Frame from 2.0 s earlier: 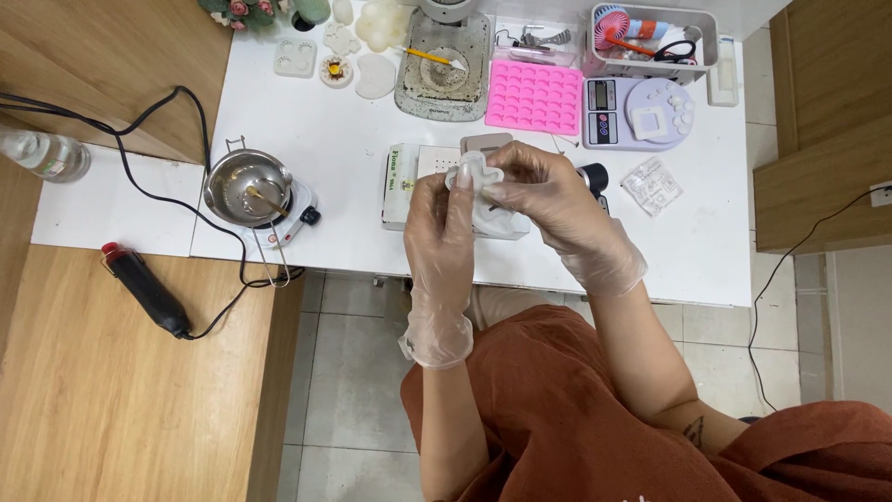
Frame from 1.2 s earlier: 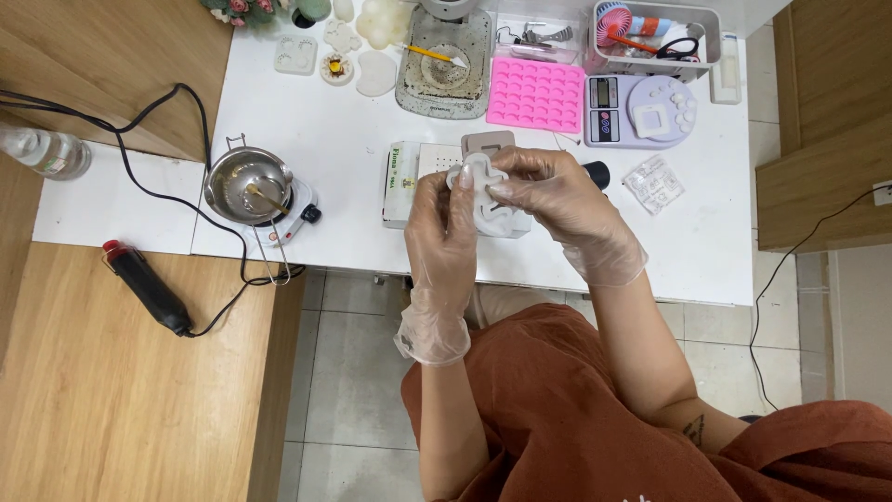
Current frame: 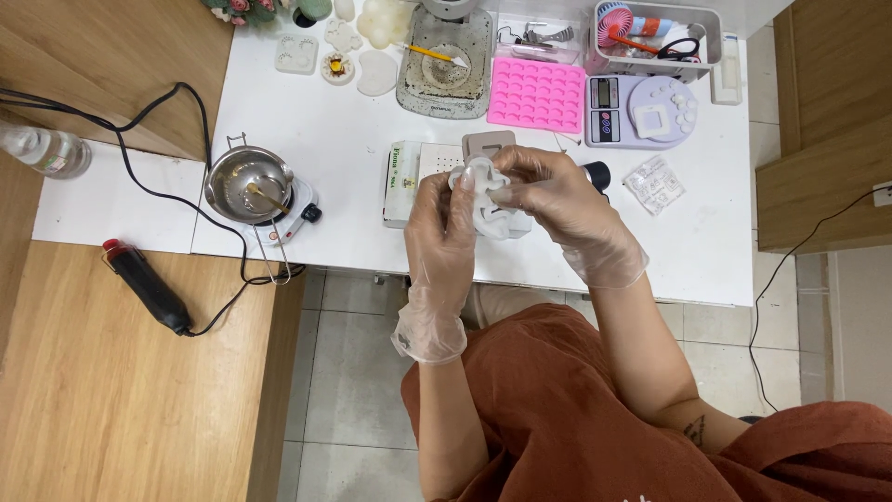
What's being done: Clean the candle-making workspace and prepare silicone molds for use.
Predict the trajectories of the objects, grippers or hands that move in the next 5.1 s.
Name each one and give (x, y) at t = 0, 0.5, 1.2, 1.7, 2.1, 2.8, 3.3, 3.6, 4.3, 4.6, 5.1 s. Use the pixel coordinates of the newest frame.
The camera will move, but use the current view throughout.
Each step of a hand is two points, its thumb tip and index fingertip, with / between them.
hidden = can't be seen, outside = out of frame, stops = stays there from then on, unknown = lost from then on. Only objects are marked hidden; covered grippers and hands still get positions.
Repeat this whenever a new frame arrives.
left hand: (466, 177)/(472, 183) (464, 179)/(470, 186) (455, 180)/(465, 181) (454, 179)/(466, 182) (456, 181)/(468, 182) (448, 176)/(465, 185) (435, 175)/(457, 177) (434, 172)/(457, 177) (450, 178)/(471, 189) (460, 182)/(472, 189) (460, 184)/(473, 190)
right hand: (496, 197)/(489, 176) (490, 196)/(485, 175) (487, 190)/(477, 165) (490, 190)/(478, 166) (492, 192)/(481, 171) (492, 190)/(484, 170) (490, 193)/(482, 172) (489, 194)/(482, 175) (502, 181)/(495, 166) stops

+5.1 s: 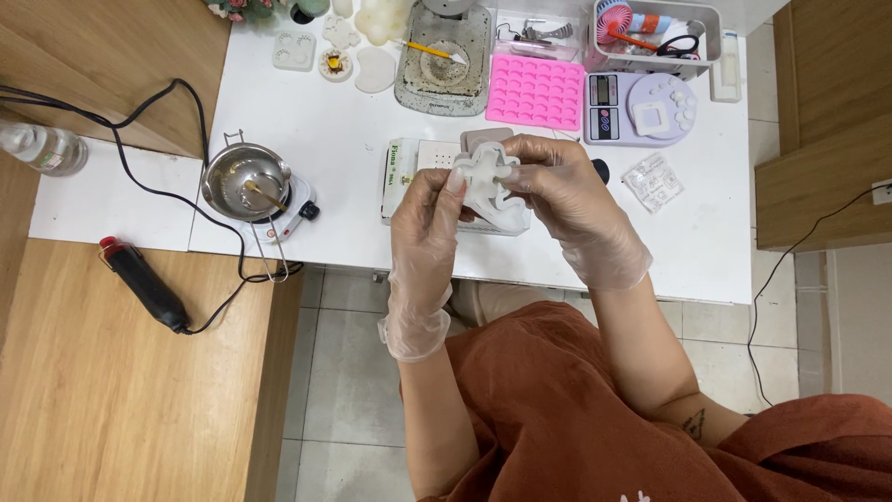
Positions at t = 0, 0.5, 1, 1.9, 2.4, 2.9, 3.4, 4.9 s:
translucent white flower-shaped silicone mold: (488, 184) (489, 184) (489, 183) (480, 182) (445, 184) (420, 219) (427, 218) (218, 232)
left hand: (460, 178)/(473, 184) (460, 180)/(472, 189) (461, 181)/(471, 188) (456, 186)/(464, 180) (425, 192)/(435, 195) (399, 214)/(408, 220) (402, 215)/(420, 216) (191, 229)/(213, 227)
right hand: (505, 171)/(492, 163) (503, 171)/(490, 165) (504, 174)/(490, 160) (496, 173)/(485, 155) (467, 183)/(459, 153) (425, 206)/(428, 185) (427, 211)/(430, 194) (252, 156)/(252, 143)

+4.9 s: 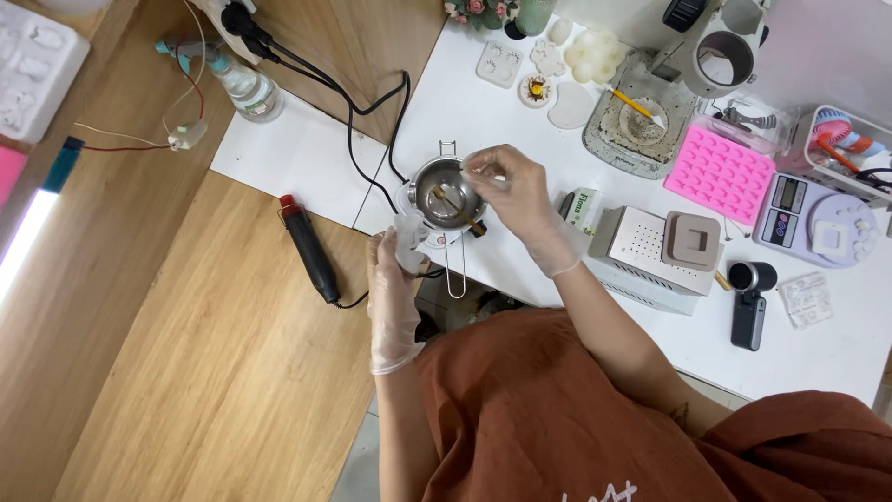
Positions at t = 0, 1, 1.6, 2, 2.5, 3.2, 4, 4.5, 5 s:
translucent white flower-shaped silicone mold: (408, 240) (401, 248) (404, 262) (407, 266) (412, 262) (419, 238) (450, 200) (455, 194) (457, 194)
left hand: (389, 232)/(401, 232) (375, 240)/(399, 234) (380, 253)/(400, 246) (383, 254)/(400, 251) (386, 255)/(401, 252) (419, 241)/(425, 232) (444, 212)/(444, 208) (451, 208)/(443, 203) (460, 209)/(450, 202)
right hand: (467, 180)/(470, 166) (485, 209)/(496, 205) (476, 221)/(462, 235) (473, 221)/(472, 232) (469, 226)/(472, 234) (500, 224)/(487, 245) (452, 215)/(459, 176) (459, 205)/(464, 167) (465, 201)/(466, 170)

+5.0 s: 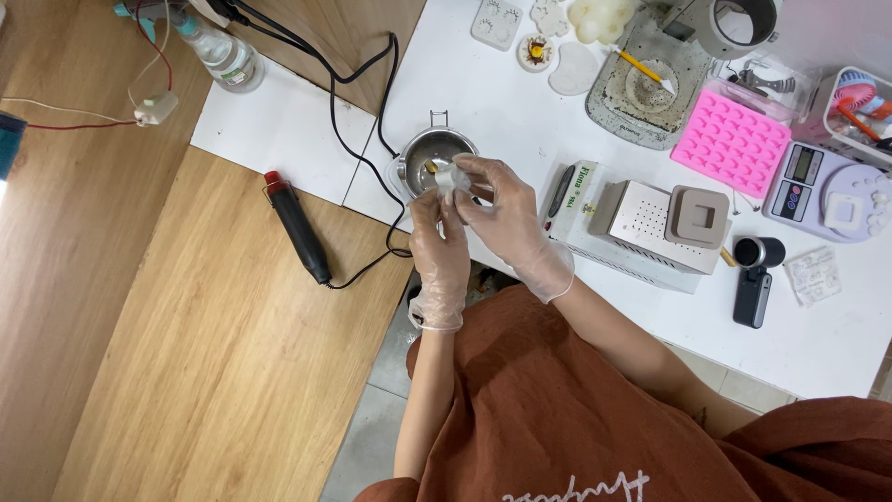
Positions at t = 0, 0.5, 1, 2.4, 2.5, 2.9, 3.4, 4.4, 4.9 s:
translucent white flower-shaped silicone mold: (449, 185) (445, 188) (435, 180) (466, 191) (465, 192) (463, 194) (459, 190) (458, 200) (444, 196)
left hand: (452, 201)/(442, 193) (438, 194)/(433, 191) (419, 192)/(423, 187) (461, 209)/(454, 192) (462, 208)/(455, 193) (454, 209)/(457, 198) (452, 208)/(458, 200) (455, 213)/(456, 201) (439, 210)/(432, 200)
right hand: (457, 194)/(458, 159) (457, 193)/(451, 165) (457, 201)/(453, 195) (484, 195)/(470, 209) (485, 197)/(469, 208) (485, 201)/(470, 214) (486, 204)/(473, 208) (474, 216)/(467, 215) (457, 223)/(462, 188)

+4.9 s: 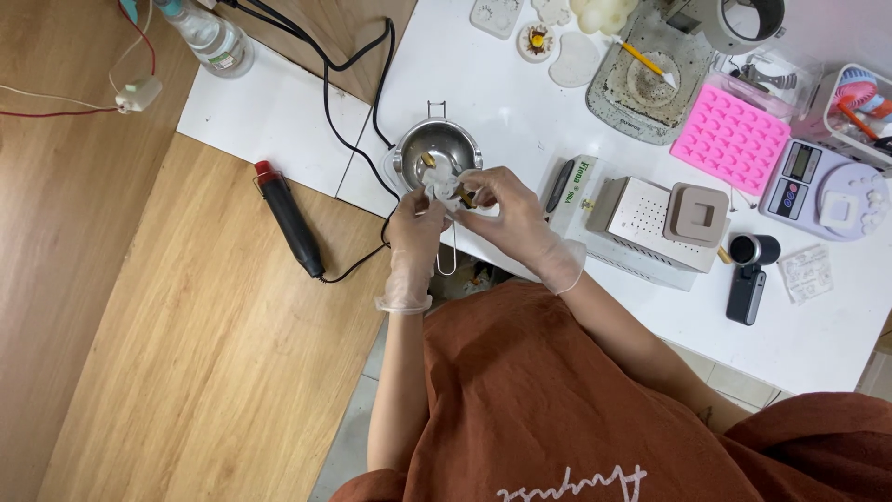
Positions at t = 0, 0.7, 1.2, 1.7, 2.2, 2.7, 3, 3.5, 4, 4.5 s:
left hand: (437, 201)/(430, 191) (440, 199)/(426, 190) (436, 199)/(422, 188) (434, 199)/(435, 181) (457, 204)/(421, 159) (451, 204)/(431, 163) (447, 202)/(432, 171) (445, 204)/(442, 182) (428, 208)/(433, 193) (415, 200)/(416, 201)
right hand: (455, 215)/(461, 179) (457, 194)/(454, 188) (462, 182)/(458, 182) (455, 198)/(456, 182) (454, 197)/(459, 171) (462, 189)/(460, 172) (464, 186)/(461, 169) (468, 190)/(462, 173) (445, 213)/(439, 162) (437, 199)/(420, 155)

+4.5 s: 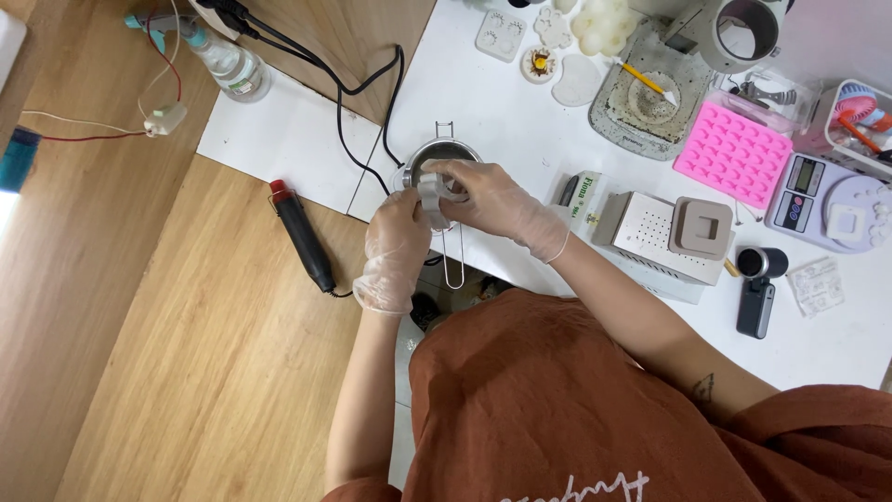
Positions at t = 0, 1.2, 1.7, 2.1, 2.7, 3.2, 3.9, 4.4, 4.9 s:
translucent white flower-shaped silicone mold: (432, 199) (413, 195) (401, 207) (390, 229) (388, 257) (432, 241) (518, 228) (564, 210) (679, 223)
steel melting pot with wire handle: (445, 176) (457, 181) (464, 180) (462, 182) (455, 180) (445, 184) stops
white wax piece: hidden (448, 160) (475, 160) (474, 179) (459, 182) stops
left hand: (420, 208)/(420, 210) (407, 207)/(413, 203) (391, 221)/(397, 209) (382, 246)/(388, 237) (376, 271)/(385, 239) (412, 265)/(416, 241) (504, 246)/(516, 238) (556, 241)/(562, 237) (674, 258)/(660, 211)
right hand: (441, 207)/(424, 165) (450, 170)/(432, 144) (478, 159)/(467, 143) (486, 166)/(480, 150) (493, 181)/(493, 161) (477, 198)/(460, 181) (530, 237)/(511, 197) (593, 180)/(542, 178) (684, 232)/(683, 206)

